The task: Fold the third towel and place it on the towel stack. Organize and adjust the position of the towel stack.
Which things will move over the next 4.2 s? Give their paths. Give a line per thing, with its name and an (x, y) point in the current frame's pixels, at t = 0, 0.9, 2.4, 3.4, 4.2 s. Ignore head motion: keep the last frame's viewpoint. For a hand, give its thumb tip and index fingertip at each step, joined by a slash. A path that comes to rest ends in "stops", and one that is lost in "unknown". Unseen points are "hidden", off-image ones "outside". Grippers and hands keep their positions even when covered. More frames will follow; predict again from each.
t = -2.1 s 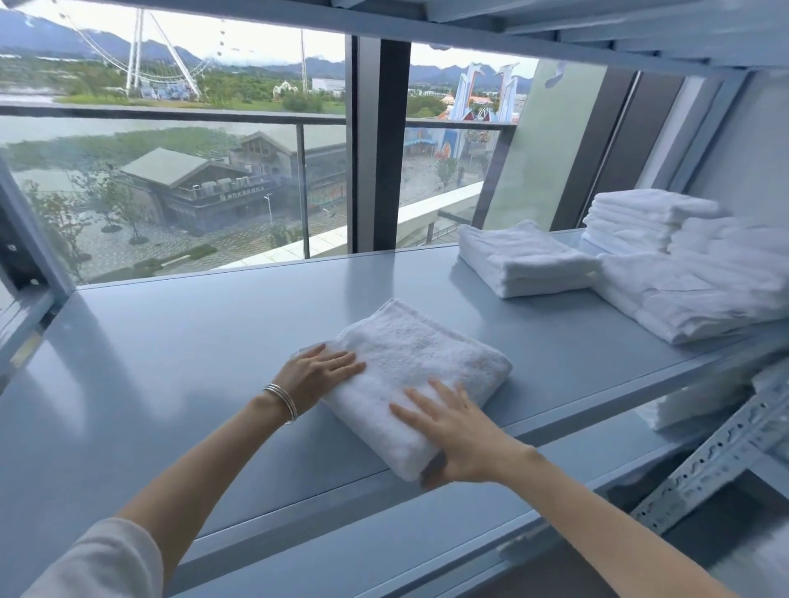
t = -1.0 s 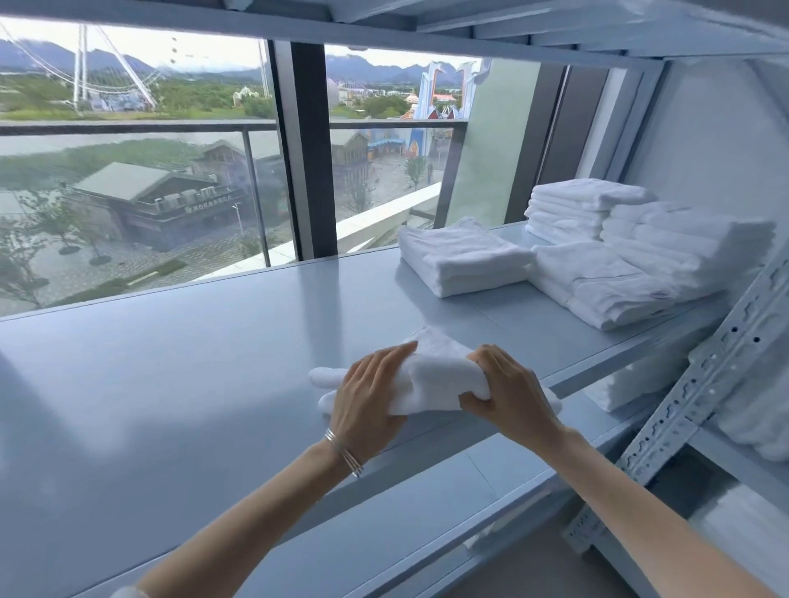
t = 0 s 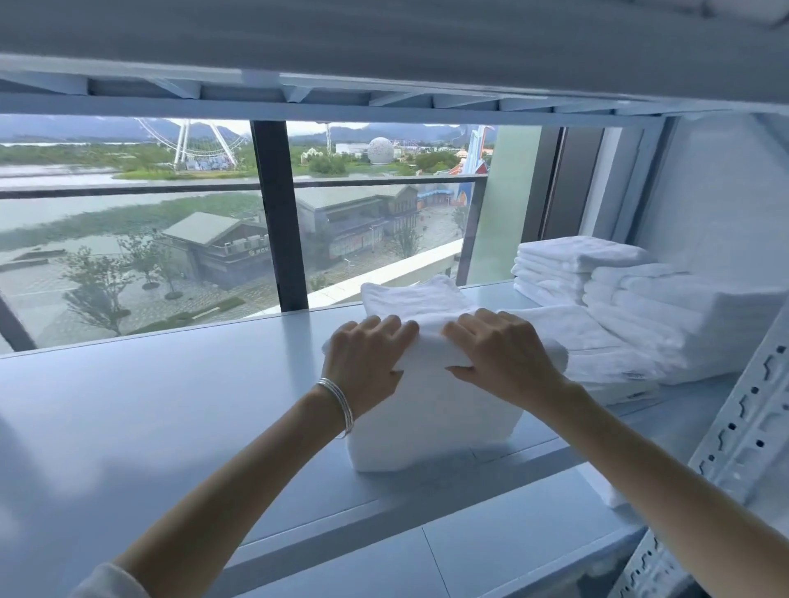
folded white towel: (434, 388) (420, 292) (424, 289) (417, 318) (456, 394)
small stack of white towels: (417, 300) (417, 300) (417, 300) (415, 374) (455, 487)
left hand: (388, 375)/(395, 344) (382, 246)/(396, 219) (393, 302)/(375, 293) (391, 390)/(363, 356) (427, 522)/(411, 470)
right hand: (455, 372)/(458, 336) (445, 245)/(427, 223) (433, 341)/(419, 297) (459, 395)/(427, 336) (518, 506)/(485, 424)

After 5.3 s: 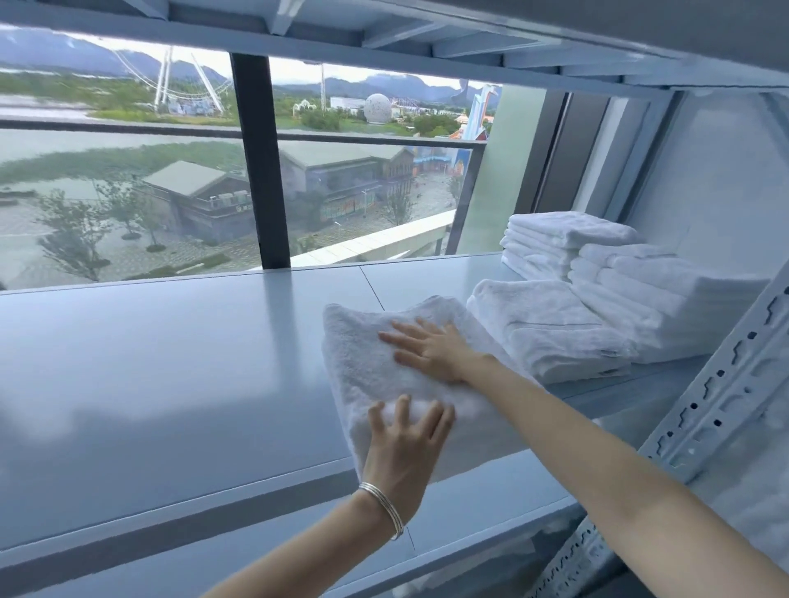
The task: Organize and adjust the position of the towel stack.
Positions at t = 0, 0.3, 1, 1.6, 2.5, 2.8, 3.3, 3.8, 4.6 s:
folded white towel: (413, 364) (425, 371) (376, 357) (356, 357) (336, 344) (324, 348) (292, 348) (280, 347) (282, 338)
small stack of white towels: (462, 446) (480, 441) (381, 443) (276, 407) (365, 411) (376, 417) (245, 414) (326, 415) (331, 403)
left hand: (405, 494)/(435, 420) (445, 522)/(457, 417) (292, 358)/(323, 345) (344, 480)/(373, 385) (328, 429)/(322, 399) (353, 439)/(376, 369) (363, 442)/(373, 394) (312, 408)/(316, 392) (269, 397)/(294, 378)
right hand: (395, 356)/(382, 334) (431, 332)/(418, 315) (438, 371)/(420, 368) (416, 418)/(387, 368) (411, 358)/(393, 345) (399, 375)/(384, 356) (345, 432)/(334, 413) (365, 388)/(359, 372) (380, 331)/(337, 319)

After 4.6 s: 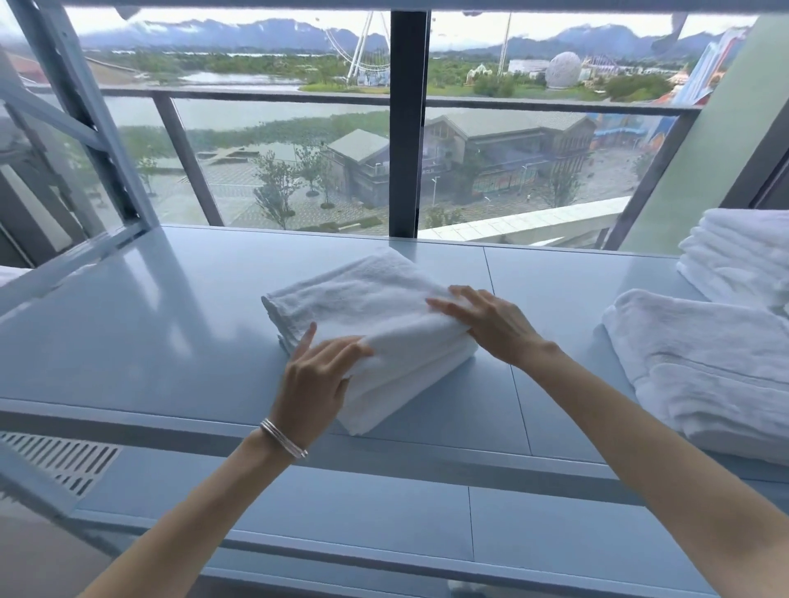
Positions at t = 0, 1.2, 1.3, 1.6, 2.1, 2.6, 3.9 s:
folded white towel: (370, 308) (394, 314) (397, 318) (407, 316) (430, 368) (459, 400) (670, 249)
small stack of white towels: (401, 385) (372, 386) (382, 391) (387, 394) (400, 463) (419, 493) (644, 326)
left hand: (342, 361)/(367, 351) (323, 381)/(345, 338) (332, 398)/(358, 344) (361, 393)/(389, 334) (370, 460)/(406, 407) (358, 520)/(413, 439) (589, 303)/(652, 221)
right hand: (477, 323)/(432, 300) (449, 404)/(437, 399) (454, 414)/(441, 373) (428, 418)/(414, 347) (457, 473)/(440, 414) (486, 500)/(476, 422) (762, 337)/outside

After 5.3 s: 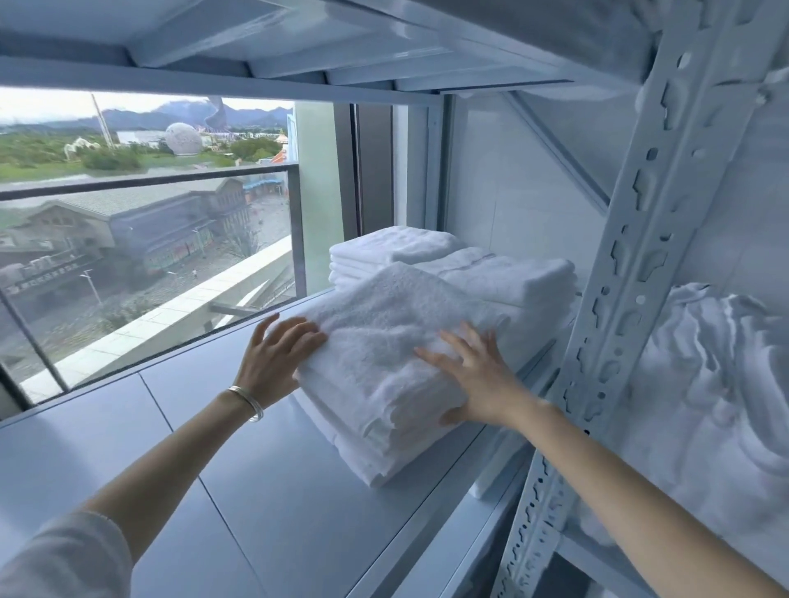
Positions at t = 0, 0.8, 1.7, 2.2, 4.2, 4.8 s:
folded white towel: (394, 330) (363, 328) (380, 330) (387, 331) (391, 332) (370, 348)
small stack of white towels: (388, 413) (348, 397) (392, 400) (395, 407) (370, 421) (380, 420)
stack of white bordered towels: (370, 454) (370, 454) (370, 454) (370, 454) (371, 468) (388, 473)
left hand: (297, 366)/(322, 335) (304, 412)/(288, 359) (313, 425)/(297, 412) (344, 426)/(295, 362) (288, 330)/(309, 351) (297, 421)/(286, 407)
right hand: (435, 416)/(416, 343) (404, 411)/(381, 370) (452, 399)/(458, 332) (453, 401)/(453, 349) (399, 479)/(384, 355) (468, 362)/(461, 336)

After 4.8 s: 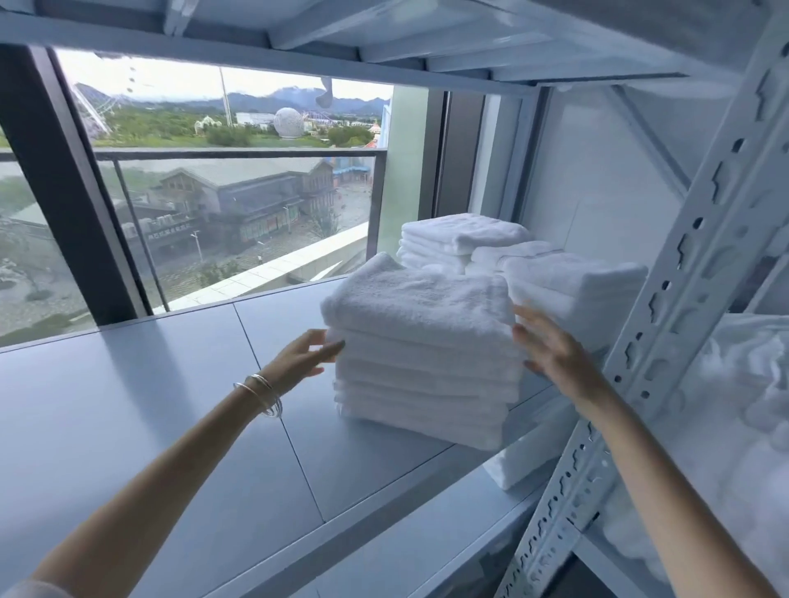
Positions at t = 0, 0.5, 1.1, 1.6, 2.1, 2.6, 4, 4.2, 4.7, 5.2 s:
folded white towel: (422, 302) (425, 306) (426, 308) (427, 303) (425, 302) (435, 304) (436, 314) (430, 312) (426, 308) (438, 296)
left hand: (351, 345)/(344, 339) (357, 382)/(336, 343) (349, 376)/(337, 356) (362, 425)/(350, 381) (330, 352)/(317, 322) (373, 275)/(386, 273) (403, 307)/(395, 292) (383, 315)/(374, 293) (380, 441)/(413, 349) (358, 400)/(390, 312)
right hand: (507, 325)/(505, 303) (473, 414)/(500, 399) (489, 418)/(503, 408) (478, 436)/(495, 414) (550, 357)/(550, 327) (485, 294)/(504, 282) (487, 325)/(492, 308) (484, 338)/(503, 322) (474, 415)/(478, 331) (439, 362)/(457, 325)

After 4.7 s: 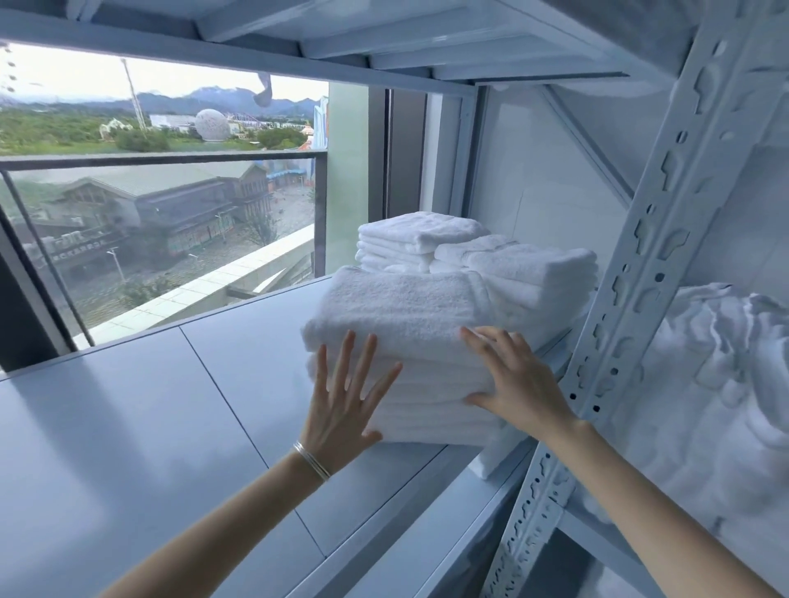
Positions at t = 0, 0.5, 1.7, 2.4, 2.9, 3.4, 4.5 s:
folded white towel: (404, 311) (413, 298) (425, 300) (440, 292) (429, 301) (437, 296) (445, 297)
small stack of white towels: (419, 380) (393, 359) (426, 373) (428, 379) stops
stack of white bordered towels: (422, 422) (404, 408) (426, 414) (428, 414) stops
left hand: (369, 456)/(397, 355) (339, 415)/(365, 319) (415, 336)/(366, 288) (376, 272)/(362, 278) (360, 284)/(336, 285) (358, 263)/(345, 279) (439, 330)/(416, 296)
right hand: (465, 415)/(462, 330) (425, 365)/(438, 326) (501, 342)/(458, 293) (428, 313)/(404, 297) (457, 292)/(449, 282) (427, 301)/(403, 291) (473, 329)/(448, 300)

